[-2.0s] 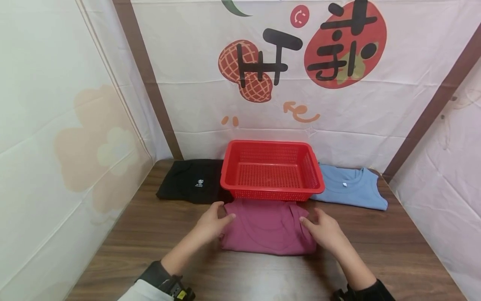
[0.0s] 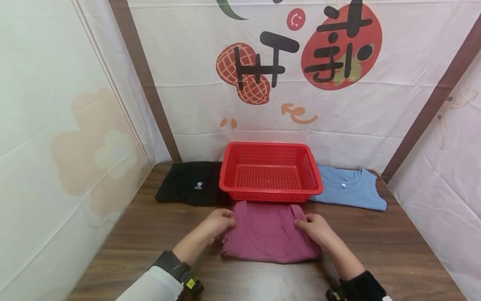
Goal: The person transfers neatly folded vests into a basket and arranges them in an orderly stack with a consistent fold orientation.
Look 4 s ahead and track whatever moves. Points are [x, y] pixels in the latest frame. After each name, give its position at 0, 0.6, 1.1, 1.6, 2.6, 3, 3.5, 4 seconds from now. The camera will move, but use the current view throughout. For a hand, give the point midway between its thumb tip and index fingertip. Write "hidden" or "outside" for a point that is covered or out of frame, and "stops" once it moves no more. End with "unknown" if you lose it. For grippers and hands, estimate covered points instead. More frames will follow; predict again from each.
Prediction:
folded pink vest: [269, 232] [271, 234] [272, 233] [275, 228] [274, 204] [274, 198] [273, 190] [272, 181]
left hand: [227, 221] [226, 220] [225, 218] [224, 211] [224, 190] [225, 184] [225, 176] [225, 169]
right hand: [287, 222] [290, 222] [293, 219] [297, 211] [298, 192] [297, 187] [297, 179] [293, 171]

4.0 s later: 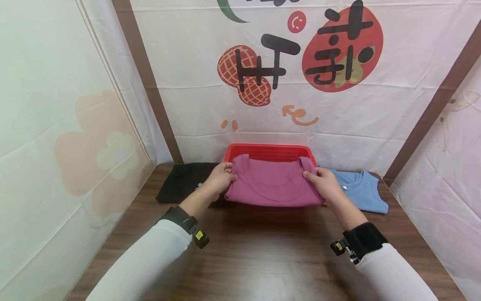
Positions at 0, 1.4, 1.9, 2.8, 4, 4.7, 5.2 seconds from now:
folded pink vest: [273, 182] [270, 169] [269, 170] [270, 175] stops
left hand: [226, 170] [227, 155] [227, 155] [234, 162] [236, 169] [240, 170] [241, 166]
right hand: [294, 172] [289, 160] [286, 162] [284, 170] [282, 174] [279, 174] [281, 170]

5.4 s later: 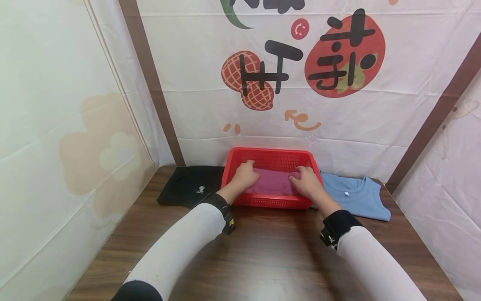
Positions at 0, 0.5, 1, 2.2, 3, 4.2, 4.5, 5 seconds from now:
folded light blue vest: [352, 196] [352, 196] [352, 196] [352, 196] [349, 195] [351, 216] [352, 223] [352, 235]
left hand: [246, 168] [267, 181] [284, 206] [328, 224] [324, 222] [321, 240] [317, 242] [318, 259]
right hand: [283, 172] [285, 177] [287, 185] [347, 196] [347, 211] [358, 239] [360, 246] [365, 262]

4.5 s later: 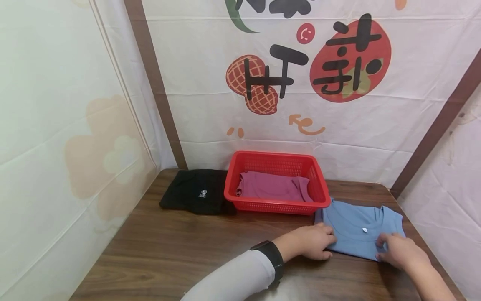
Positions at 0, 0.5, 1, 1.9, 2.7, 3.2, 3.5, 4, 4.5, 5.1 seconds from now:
folded light blue vest: [360, 230] [360, 242] [355, 252] [321, 253] [289, 250] [278, 248] stops
left hand: [323, 249] [325, 266] [317, 280] [280, 281] [246, 274] [236, 272] [238, 269] [227, 235] [227, 232] [233, 241]
right hand: [366, 253] [372, 269] [369, 280] [329, 280] [293, 273] [283, 270] [285, 263] [306, 231] [307, 238] [302, 244]

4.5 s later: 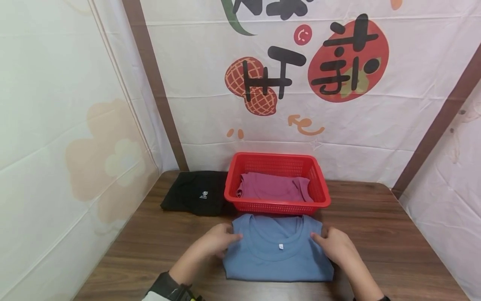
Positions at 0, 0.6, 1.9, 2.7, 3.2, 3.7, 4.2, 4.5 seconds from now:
folded light blue vest: [278, 248] [279, 249] [277, 250] [278, 246] [280, 238] [282, 229] [283, 219] [283, 215]
left hand: [227, 232] [233, 241] [229, 241] [229, 235] [228, 227] [231, 218] [231, 209] [232, 205]
right hand: [307, 238] [302, 244] [298, 238] [301, 231] [305, 224] [307, 216] [308, 208] [308, 205]

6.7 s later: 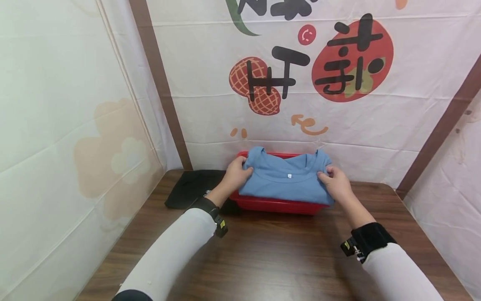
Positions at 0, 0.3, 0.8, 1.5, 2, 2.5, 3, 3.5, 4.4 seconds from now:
folded light blue vest: [287, 177] [289, 174] [289, 173] [287, 176] [284, 179] [282, 181] [280, 182] [279, 185] [279, 186]
right hand: [312, 174] [312, 170] [312, 169] [309, 173] [303, 172] [299, 177] [297, 179] [296, 180] [298, 184]

